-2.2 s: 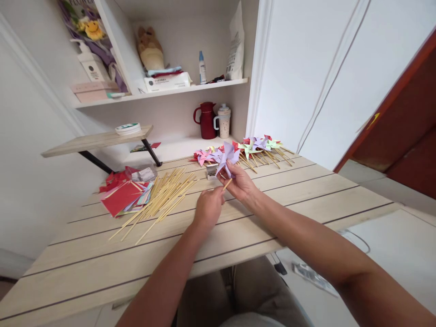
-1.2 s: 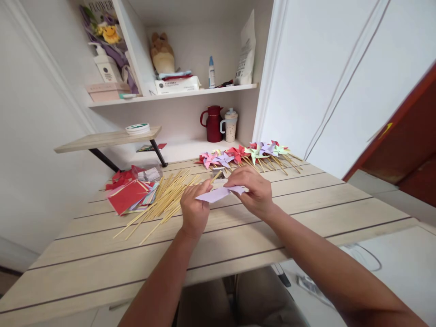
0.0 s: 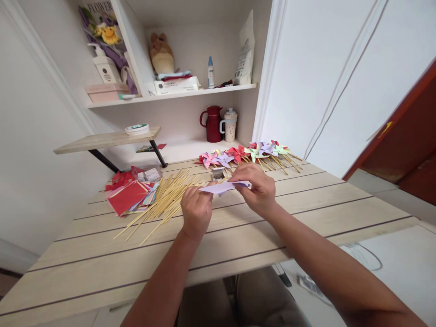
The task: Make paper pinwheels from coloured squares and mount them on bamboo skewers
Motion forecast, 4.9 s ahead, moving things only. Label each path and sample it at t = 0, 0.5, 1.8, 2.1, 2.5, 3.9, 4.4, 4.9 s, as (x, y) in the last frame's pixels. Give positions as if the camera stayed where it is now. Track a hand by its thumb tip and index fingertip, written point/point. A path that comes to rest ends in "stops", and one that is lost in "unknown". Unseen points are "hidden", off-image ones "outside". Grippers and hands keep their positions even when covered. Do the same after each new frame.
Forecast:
purple paper pinwheel on skewer: (223, 187) (223, 188) (223, 186) (224, 187) (224, 186) (212, 175) (197, 173) (196, 171)
left hand: (211, 191)/(220, 185) (211, 191)/(220, 184) (212, 190)/(220, 183) (212, 191)/(220, 187) (212, 191)/(221, 183) (213, 183)/(217, 189) (202, 182)/(204, 184) (201, 181)/(202, 183)
right hand: (234, 180)/(229, 183) (233, 181)/(228, 183) (232, 181)/(230, 183) (232, 180)/(231, 182) (231, 181)/(231, 172) (241, 160)/(236, 157) (216, 189)/(218, 190) (206, 212)/(203, 203)

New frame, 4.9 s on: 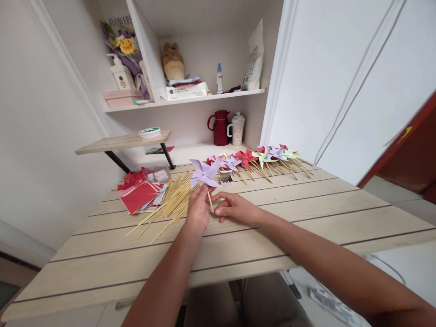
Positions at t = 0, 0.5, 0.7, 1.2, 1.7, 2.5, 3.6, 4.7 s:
purple paper pinwheel on skewer: (205, 174) (209, 173) (207, 173) (211, 169) (206, 170) (206, 162) (247, 143) (241, 160)
left hand: (211, 183)/(210, 185) (213, 183)/(215, 187) (213, 183)/(215, 187) (220, 189)/(222, 191) (218, 188)/(218, 191) (227, 196)/(230, 201) (232, 206)/(236, 210) (231, 207)/(235, 210)
right hand: (215, 213)/(212, 205) (212, 210)/(218, 213) (214, 209)/(219, 213) (217, 200)/(222, 206) (220, 195)/(221, 197) (229, 187)/(231, 187) (262, 165)/(262, 166) (257, 172)/(257, 179)

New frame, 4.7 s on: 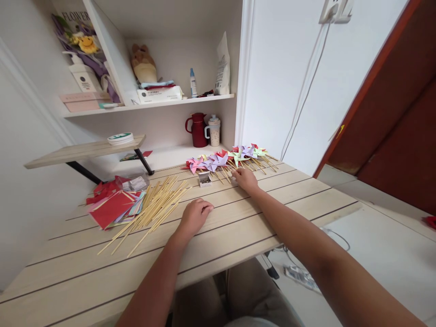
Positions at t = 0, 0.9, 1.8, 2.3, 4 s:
left hand: (211, 207)/(214, 210) (211, 208)/(215, 210) (201, 197)/(206, 196) (130, 184)/(140, 180) unknown
right hand: (233, 172)/(234, 178) (227, 180)/(232, 182) (205, 204)/(207, 206) (207, 203)/(207, 205) (208, 203)/(206, 203)

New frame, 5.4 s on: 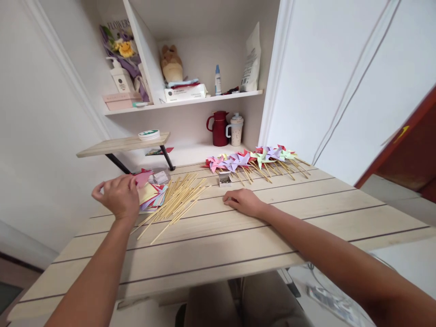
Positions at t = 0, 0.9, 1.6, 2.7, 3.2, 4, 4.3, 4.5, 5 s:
red paper square: (142, 179) (226, 180) (213, 186) (195, 183) (196, 185) (201, 188) (200, 187) (200, 187) (210, 183)
purple paper square: hidden hidden hidden hidden hidden (213, 174) (212, 176) (212, 176) (214, 198)
left hand: (133, 179)/(137, 181) (228, 205)/(227, 199) (203, 186)/(204, 183) (198, 186)/(196, 184) (202, 187)/(201, 185) (208, 188)/(209, 184) stops
right hand: (227, 203)/(225, 204) (223, 185)/(224, 177) (217, 183)/(217, 181) (223, 178)/(220, 175) (219, 182)/(217, 182) (219, 184)/(218, 183) (220, 185)/(215, 188) (216, 190)/(212, 189) (223, 180)/(225, 182)

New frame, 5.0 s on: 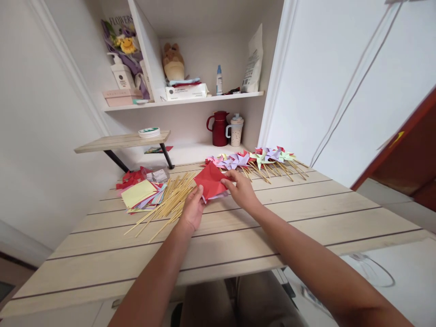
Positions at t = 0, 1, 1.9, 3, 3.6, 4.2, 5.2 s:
red paper square: (211, 181) (228, 166) (235, 163) (214, 180) (210, 180) stops
purple paper square: (213, 197) (208, 192) (137, 194) stops
left hand: (205, 185)/(208, 185) (204, 191)/(199, 184) (128, 196)/(119, 193) (193, 174)/(210, 169) (203, 177)/(209, 168) (199, 178)/(207, 169) (206, 178)/(213, 172)
right hand: (223, 179)/(224, 182) (236, 165)/(236, 169) (242, 163)/(247, 170) (227, 181)/(230, 185) (228, 176)/(226, 168) (225, 188)/(219, 180) (219, 183)/(219, 187)

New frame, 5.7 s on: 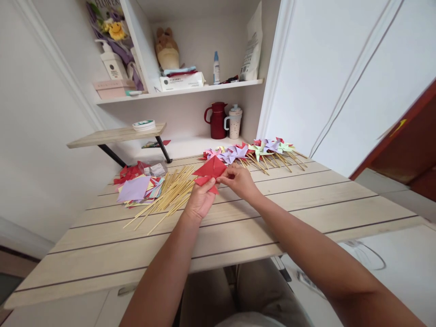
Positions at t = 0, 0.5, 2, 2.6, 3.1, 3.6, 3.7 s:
red paper square: (210, 171) (209, 173) (226, 167) (224, 170) (221, 172) stops
left hand: (217, 178)/(214, 167) (218, 179)/(213, 168) (207, 169)/(214, 169) (221, 178)/(223, 176) (219, 176)/(221, 177) (217, 175)/(216, 177) (217, 176)/(216, 178)
right hand: (217, 178)/(221, 183) (216, 180)/(220, 183) (228, 166)/(228, 165) (224, 173)/(223, 171) stops

